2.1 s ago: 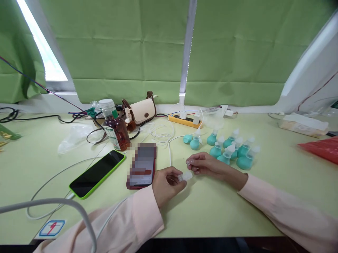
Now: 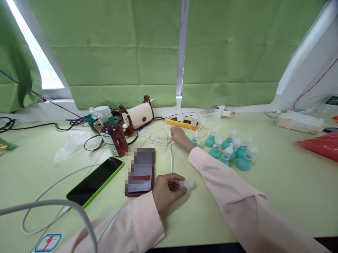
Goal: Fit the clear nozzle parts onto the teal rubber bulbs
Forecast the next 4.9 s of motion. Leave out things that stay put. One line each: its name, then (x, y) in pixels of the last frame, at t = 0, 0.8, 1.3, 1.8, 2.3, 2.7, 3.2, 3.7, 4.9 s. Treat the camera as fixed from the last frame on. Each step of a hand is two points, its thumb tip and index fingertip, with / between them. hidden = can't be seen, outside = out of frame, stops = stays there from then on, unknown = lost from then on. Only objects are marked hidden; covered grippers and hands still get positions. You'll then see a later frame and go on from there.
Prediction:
clear plastic connector tube: (186, 184) (183, 179) (184, 179) (184, 178) (183, 177) (179, 178) (184, 177) (185, 182) (186, 184)
small white valve cap: hidden (186, 171) (186, 174) (184, 174) (183, 174) (184, 175) (186, 176) (189, 181) (190, 183)
left hand: (187, 190)/(186, 182) (185, 182)/(183, 176) (188, 180)/(183, 175) (186, 180)/(183, 175) (186, 179)/(182, 174) (184, 179)/(180, 173) (187, 182)/(184, 174) (188, 186)/(186, 178) (191, 189)/(188, 182)
right hand: (168, 134)/(169, 132) (189, 174)/(186, 169) (189, 175)/(187, 171) (191, 178)/(189, 176) (189, 178)/(184, 169) (190, 185)/(185, 174) (191, 176)/(187, 165) (188, 182)/(182, 181) (188, 184)/(186, 191)

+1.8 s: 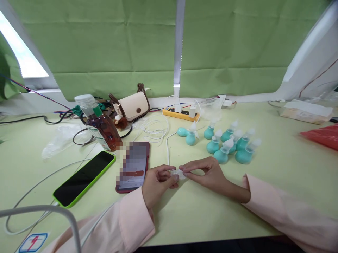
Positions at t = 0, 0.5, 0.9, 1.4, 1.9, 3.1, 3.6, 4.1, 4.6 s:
clear plastic connector tube: (178, 174) (177, 173) (173, 175) (178, 174) (179, 178) (180, 181) (176, 176) (172, 173) (171, 172)
small white valve cap: (178, 170) (177, 170) (178, 171) (180, 172) (183, 178) (184, 179) (177, 176) (171, 172) (170, 171)
left hand: (180, 176)/(177, 170) (180, 175)/(177, 169) (178, 175)/(175, 169) (181, 179)/(179, 170) (182, 183)/(181, 174) (185, 186)/(182, 179) (179, 176)/(178, 171) (178, 175)/(177, 166) (176, 173)/(171, 171)
right hand: (186, 174)/(183, 173) (184, 175)/(178, 165) (184, 182)/(179, 170) (185, 173)/(181, 161) (182, 179)/(176, 178) (181, 181)/(180, 188) (189, 158)/(185, 153) (184, 138)/(171, 128) (177, 137)/(169, 135)

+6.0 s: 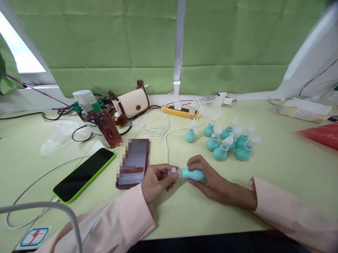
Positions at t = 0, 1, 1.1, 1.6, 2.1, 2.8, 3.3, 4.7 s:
teal rubber bulb: (194, 174) (196, 173) (194, 173) (192, 166) (191, 165) (191, 164) (190, 164) (195, 170)
left hand: (181, 175)/(181, 172) (180, 176)/(181, 169) (179, 174)/(181, 169) (177, 171)/(178, 165) stops
right hand: (193, 181)/(188, 173) (198, 182)/(189, 164) (199, 174)/(188, 164) (203, 156)/(199, 158) (202, 162)/(197, 161) (202, 161)/(200, 164) (200, 165)/(200, 166) unknown

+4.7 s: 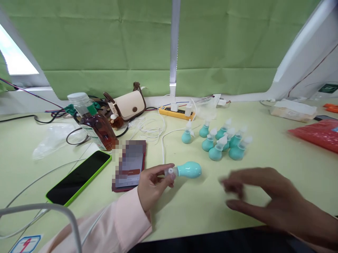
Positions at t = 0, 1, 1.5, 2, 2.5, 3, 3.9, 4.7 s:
clear plastic connector tube: (171, 172) (168, 170) (169, 171) (171, 171) (174, 173) (177, 174) (174, 179) (174, 181)
teal rubber bulb: (191, 170) (186, 177) (179, 185) (179, 187) (178, 189) (178, 191) (165, 194) (162, 200)
small white valve cap: (171, 170) hidden hidden hidden hidden hidden hidden (177, 184)
translucent white nozzle tip: (208, 122) (208, 122) hidden hidden hidden (192, 114) (179, 169) (179, 172)
teal bulb with clear connector: (204, 131) (204, 131) (203, 133) (200, 131) (198, 129) (196, 127) stops
left hand: (176, 175)/(175, 166) (175, 171)/(172, 167) (174, 176)/(172, 165) (175, 174)/(178, 168) (178, 177)/(181, 173) (179, 181)/(183, 173) (179, 180)/(177, 191) (178, 180)/(179, 188)

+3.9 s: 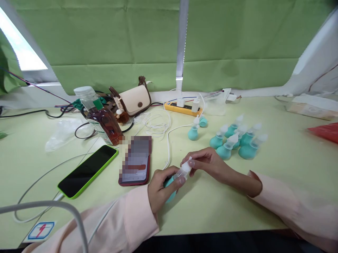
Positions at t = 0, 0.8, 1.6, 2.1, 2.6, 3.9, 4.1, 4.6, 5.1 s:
clear plastic connector tube: (181, 176) (180, 178) (180, 176) (184, 179) (187, 180) (190, 149) (190, 145) (188, 130) (191, 132)
teal rubber bulb: (171, 190) (168, 196) (169, 194) (170, 187) (170, 184) (190, 157) (187, 151) (188, 136) (191, 139)
translucent white nozzle tip: (187, 166) (186, 169) (183, 165) (193, 171) (196, 176) (200, 158) (193, 141) (187, 124) (191, 126)
left hand: (186, 177)/(183, 188) (185, 177)/(185, 184) (180, 169)/(187, 181) (181, 172)/(181, 174) (182, 171)/(182, 173) (197, 163)/(199, 150) (192, 151)/(192, 142) (195, 135)/(191, 129) (198, 136)/(195, 129)
right hand: (189, 163)/(182, 165) (189, 172)/(182, 165) (185, 165)/(179, 171) (192, 183)/(187, 173) (195, 184)/(188, 177) (197, 161)/(203, 153) (195, 151)/(196, 138) (200, 148)/(197, 148) (197, 152)/(192, 140)

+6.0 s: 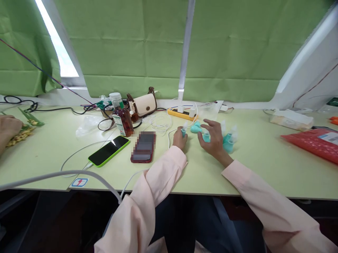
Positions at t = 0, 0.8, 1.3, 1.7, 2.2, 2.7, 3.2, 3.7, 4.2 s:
teal bulb with clear nozzle: (206, 138) (206, 138) (201, 141) (198, 140) (198, 142) (186, 144) (180, 143) (183, 148) (184, 149)
left hand: (186, 135)/(184, 127) (200, 143)/(201, 134) (204, 145)/(206, 139) (202, 139)/(200, 140) (202, 144)/(198, 143) (192, 144)/(190, 139) (185, 144)/(181, 141) (185, 151)/(185, 149) (186, 150)/(187, 150)
right hand: (199, 134)/(200, 126) (204, 131)/(202, 125) (202, 132)/(202, 131) (200, 131)/(203, 138) (203, 128)/(206, 139) (191, 139)/(193, 142) (189, 143)/(189, 140) (186, 144)/(190, 152) (187, 141)/(194, 150)

